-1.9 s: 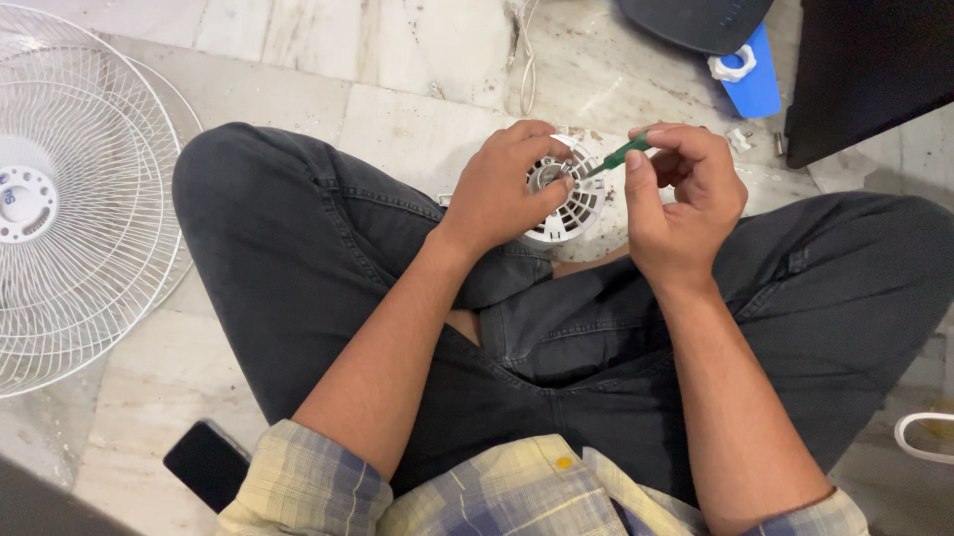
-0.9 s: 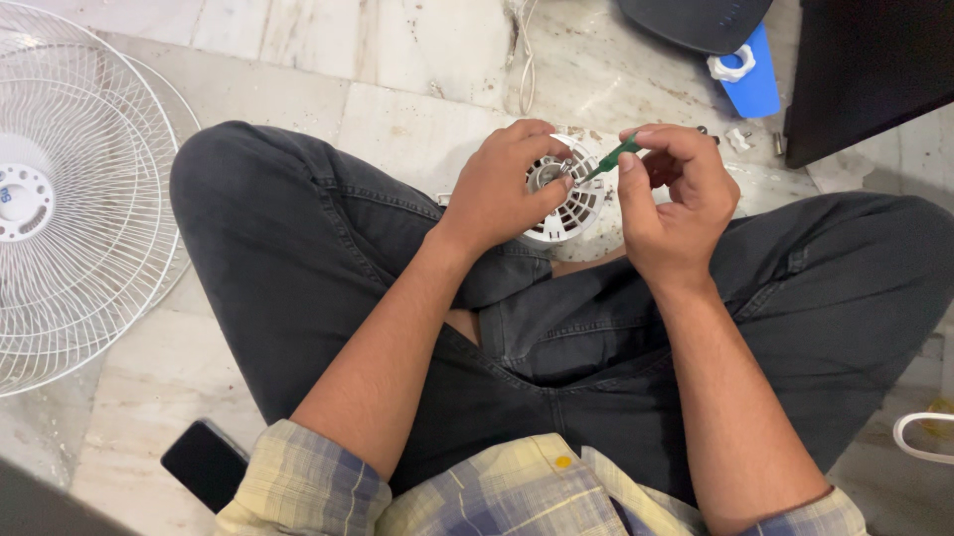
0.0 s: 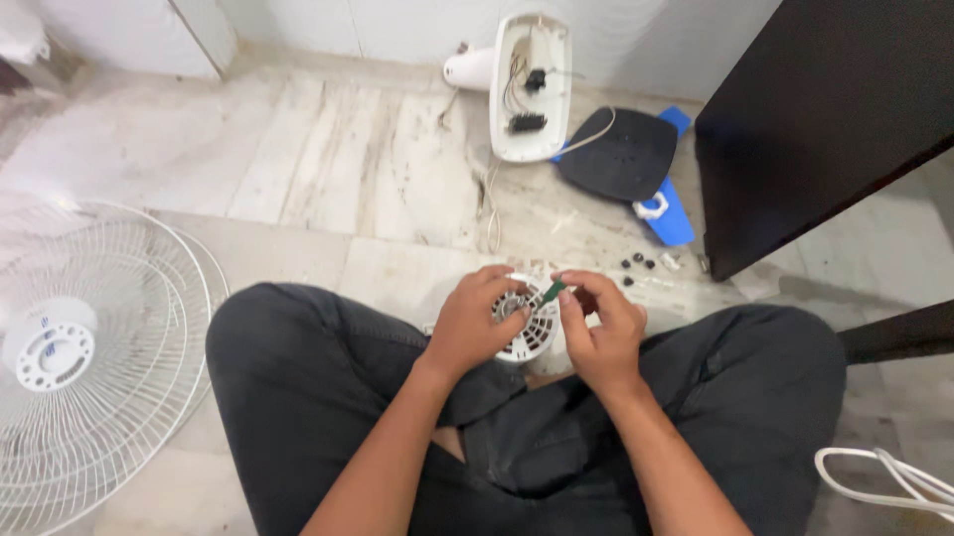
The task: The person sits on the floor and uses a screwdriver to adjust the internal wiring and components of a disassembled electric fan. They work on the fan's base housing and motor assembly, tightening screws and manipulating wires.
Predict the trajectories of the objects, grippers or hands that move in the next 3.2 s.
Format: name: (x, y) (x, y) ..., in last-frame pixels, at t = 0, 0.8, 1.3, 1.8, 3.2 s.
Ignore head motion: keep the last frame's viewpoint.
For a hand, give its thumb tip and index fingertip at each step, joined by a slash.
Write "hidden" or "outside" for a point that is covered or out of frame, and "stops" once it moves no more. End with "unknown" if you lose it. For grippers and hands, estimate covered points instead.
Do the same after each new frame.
green-handled screwdriver: (546, 296) (552, 293) (552, 289) (551, 284) (601, 255)
left hand: (524, 314)/(523, 289) (526, 312)/(522, 288) (524, 309)/(520, 284) (522, 305)/(519, 282) (507, 266)/(497, 225)
right hand: (563, 292)/(567, 276) (564, 295)/(573, 276) (566, 288)/(578, 266) (562, 287)/(574, 264) (602, 253)/(630, 225)

